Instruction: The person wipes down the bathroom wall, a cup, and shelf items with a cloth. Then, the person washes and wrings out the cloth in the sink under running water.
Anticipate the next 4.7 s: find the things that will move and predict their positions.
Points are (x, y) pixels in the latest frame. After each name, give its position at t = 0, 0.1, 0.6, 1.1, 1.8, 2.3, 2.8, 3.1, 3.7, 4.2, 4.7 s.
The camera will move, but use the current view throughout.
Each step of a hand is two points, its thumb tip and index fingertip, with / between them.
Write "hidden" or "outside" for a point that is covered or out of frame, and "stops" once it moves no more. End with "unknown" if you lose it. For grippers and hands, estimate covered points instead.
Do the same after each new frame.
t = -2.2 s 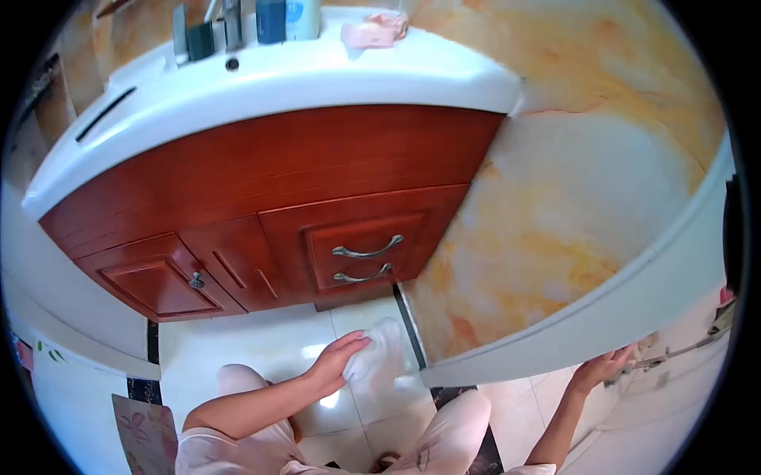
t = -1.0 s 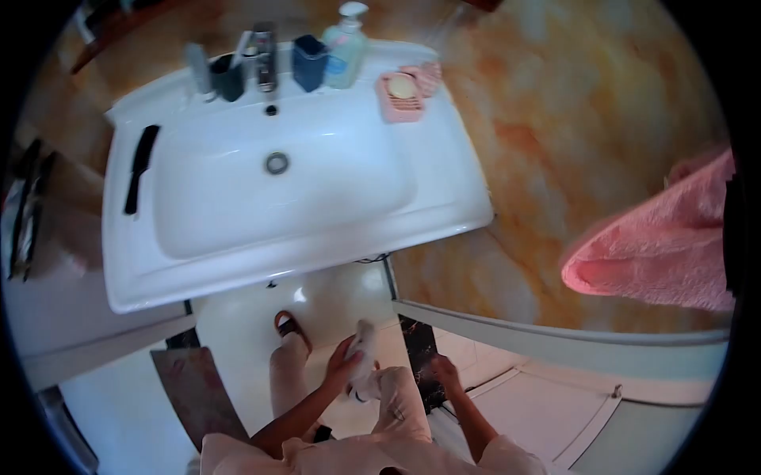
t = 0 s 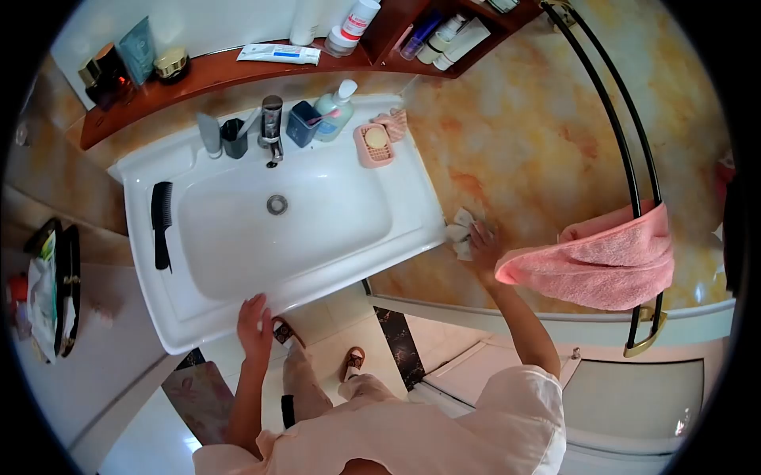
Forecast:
white cleaning cloth: (463, 234) (458, 224) (449, 195) (427, 133) (414, 98) (447, 187) (388, 203) (363, 180) (397, 108) (386, 109) (397, 120)
left hand: (266, 311)/(264, 299) (257, 310)/(255, 299) (260, 310)/(259, 300) (257, 308)/(257, 298) (327, 275)/(329, 267) (280, 305)/(280, 298) (324, 251)/(304, 214) (347, 183)/(345, 174) (325, 198)/(324, 189) (303, 216)/(304, 210) (315, 220)/(316, 210)
right hand: (477, 244)/(475, 234) (467, 231)/(467, 223) (449, 214)/(447, 204) (426, 140)/(423, 131) (409, 107)/(409, 104) (443, 203)/(440, 197) (411, 200)/(402, 194) (383, 177)/(388, 156) (397, 100)/(402, 93) (385, 109)/(386, 103) (398, 110)/(398, 105)

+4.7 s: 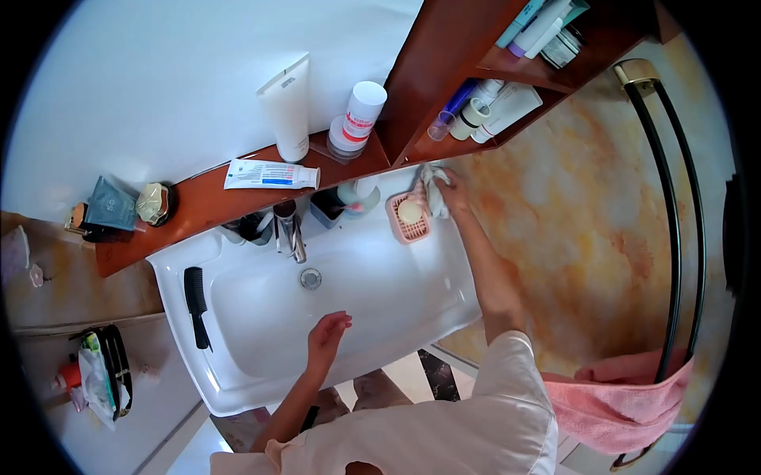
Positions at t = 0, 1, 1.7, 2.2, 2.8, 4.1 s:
white cleaning cloth: (434, 189) (452, 342) (516, 189) (486, 196) (485, 175) (495, 291)
left hand: (343, 325)/(345, 314) (362, 319)/(354, 298) (548, 208)/(531, 180) (511, 202)/(498, 181) (509, 178)/(490, 158) (493, 283)/(494, 265)
right hand: (435, 178)/(435, 170) (492, 342)/(488, 319) unknown

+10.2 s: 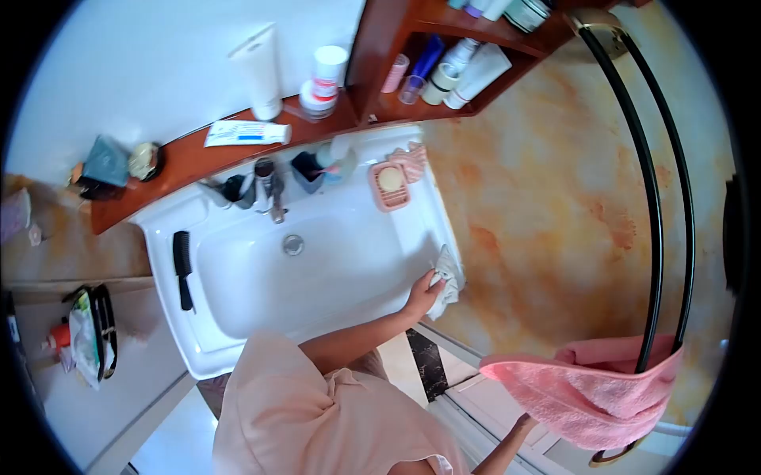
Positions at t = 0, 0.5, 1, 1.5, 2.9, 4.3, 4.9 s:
white cleaning cloth: (445, 280) (352, 294) (366, 320) (592, 281) (347, 321) (475, 309) (217, 349)
left hand: (445, 280)/(443, 272) (321, 286)/(340, 272) (318, 309)/(334, 291) (266, 183)/(273, 186) (328, 320)/(351, 309) (226, 322)/(237, 316) (206, 353)/(196, 330)

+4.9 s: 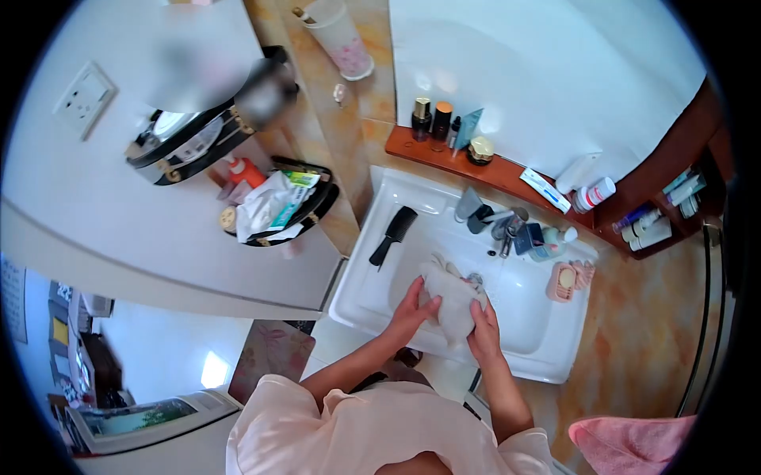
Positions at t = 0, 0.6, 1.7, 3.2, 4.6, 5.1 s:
white cleaning cloth: (452, 299) (400, 252) (358, 147) (383, 196) (325, 28) (322, 39)
translucent cup with pink pattern: (339, 39) (339, 39) (339, 39) (339, 39) (304, 176) (273, 200)
left hand: (436, 298)/(430, 278) (333, 274)/(327, 258) (302, 234)/(305, 223) (369, 70)/(316, 38) (324, 219)/(274, 151) (298, 234)/(253, 176)
right hand: (469, 302)/(464, 284) (411, 254)/(418, 238) (355, 157)/(360, 137) (387, 207)/(388, 187) (332, 61)/(326, 29) (322, 60)/(318, 31)

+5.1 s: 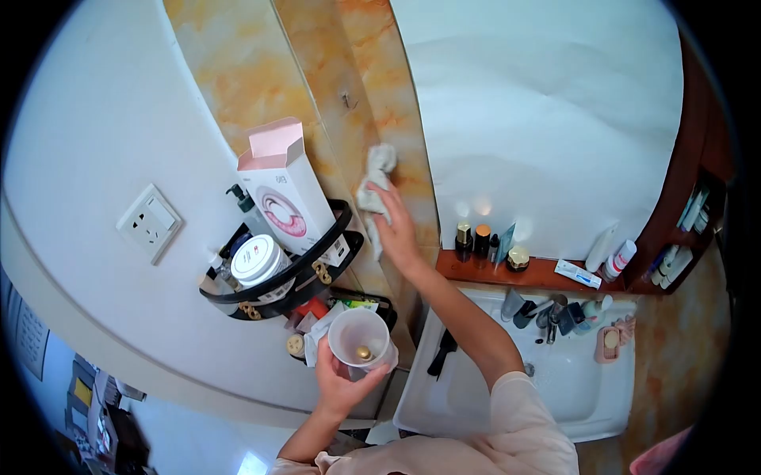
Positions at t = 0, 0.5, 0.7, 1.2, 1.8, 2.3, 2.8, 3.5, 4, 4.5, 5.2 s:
white cleaning cloth: (377, 190) (382, 202) (392, 153) (385, 198) (358, 93) (299, 14) outside outside outside outside (361, 62)
translucent cup with pink pattern: (361, 342) (362, 337) (361, 342) (369, 352) (370, 355) (365, 343) (367, 316) (393, 318) (401, 317) (413, 321) (410, 332)
left hand: (388, 369)/(343, 325) (382, 363)/(341, 322) (383, 369)/(341, 328) (387, 379)/(352, 340) (389, 378)/(352, 338) (379, 364)/(345, 328) (375, 335)/(339, 292) (387, 334)/(366, 294) (391, 331)/(372, 292) (399, 333)/(382, 300) (395, 345)/(386, 307)
right hand: (380, 210)/(373, 182) (389, 213)/(381, 189) (400, 155)/(400, 123) (392, 214)/(383, 184) (363, 86)/(350, 60) (298, 24)/outside outside outside outside outside (348, 35)/(338, 18)

